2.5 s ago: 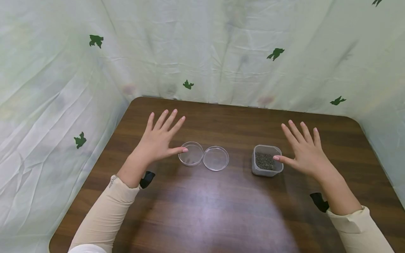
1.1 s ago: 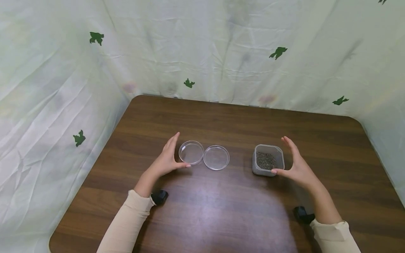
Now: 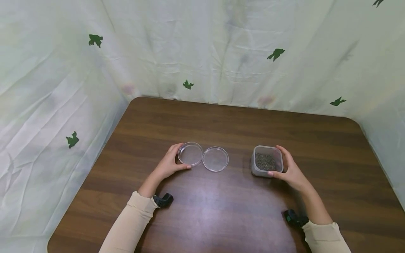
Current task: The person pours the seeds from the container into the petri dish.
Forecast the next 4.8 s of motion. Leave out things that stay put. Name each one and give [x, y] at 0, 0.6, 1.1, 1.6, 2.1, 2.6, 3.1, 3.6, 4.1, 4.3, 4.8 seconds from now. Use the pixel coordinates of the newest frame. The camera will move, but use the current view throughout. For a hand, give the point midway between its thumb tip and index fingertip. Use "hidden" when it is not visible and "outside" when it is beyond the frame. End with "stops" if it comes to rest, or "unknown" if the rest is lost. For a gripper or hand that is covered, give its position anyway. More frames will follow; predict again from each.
square translucent plastic seed container: [267, 161] [267, 161] [271, 154] [264, 144] [240, 138] [219, 135] [211, 136] [206, 139] [204, 140] stops
right hand: [268, 159] [267, 159] [269, 153] [262, 142] [237, 136] [215, 133] [205, 135] [200, 139] [197, 141] stops

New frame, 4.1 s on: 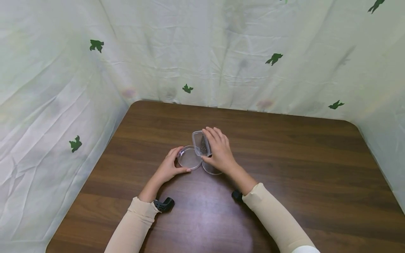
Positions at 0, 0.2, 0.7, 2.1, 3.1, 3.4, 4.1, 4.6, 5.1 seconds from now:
square translucent plastic seed container: [204, 143] [203, 144] [202, 143] [202, 142] [207, 139] [213, 137] [235, 135] [251, 136] [261, 140]
right hand: [196, 144] [196, 145] [194, 146] [193, 145] [204, 137] [212, 135] [233, 134] [250, 135] [260, 138]

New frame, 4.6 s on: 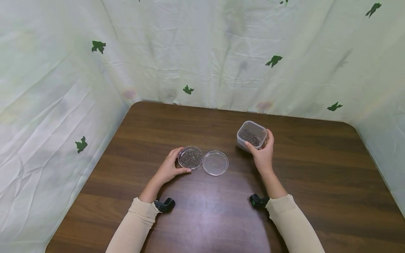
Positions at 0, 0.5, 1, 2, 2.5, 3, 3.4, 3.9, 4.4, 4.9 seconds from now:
square translucent plastic seed container: [252, 136] [261, 141] stops
clear round petri dish lid: [215, 163] [215, 163] [215, 163] [215, 163] [215, 163] [216, 162] [216, 162] [214, 159] [209, 156] [202, 154]
right hand: [251, 136] [260, 139] [262, 140] [233, 147] [218, 160] [214, 162] [213, 161] [211, 156] [202, 152] [194, 151]

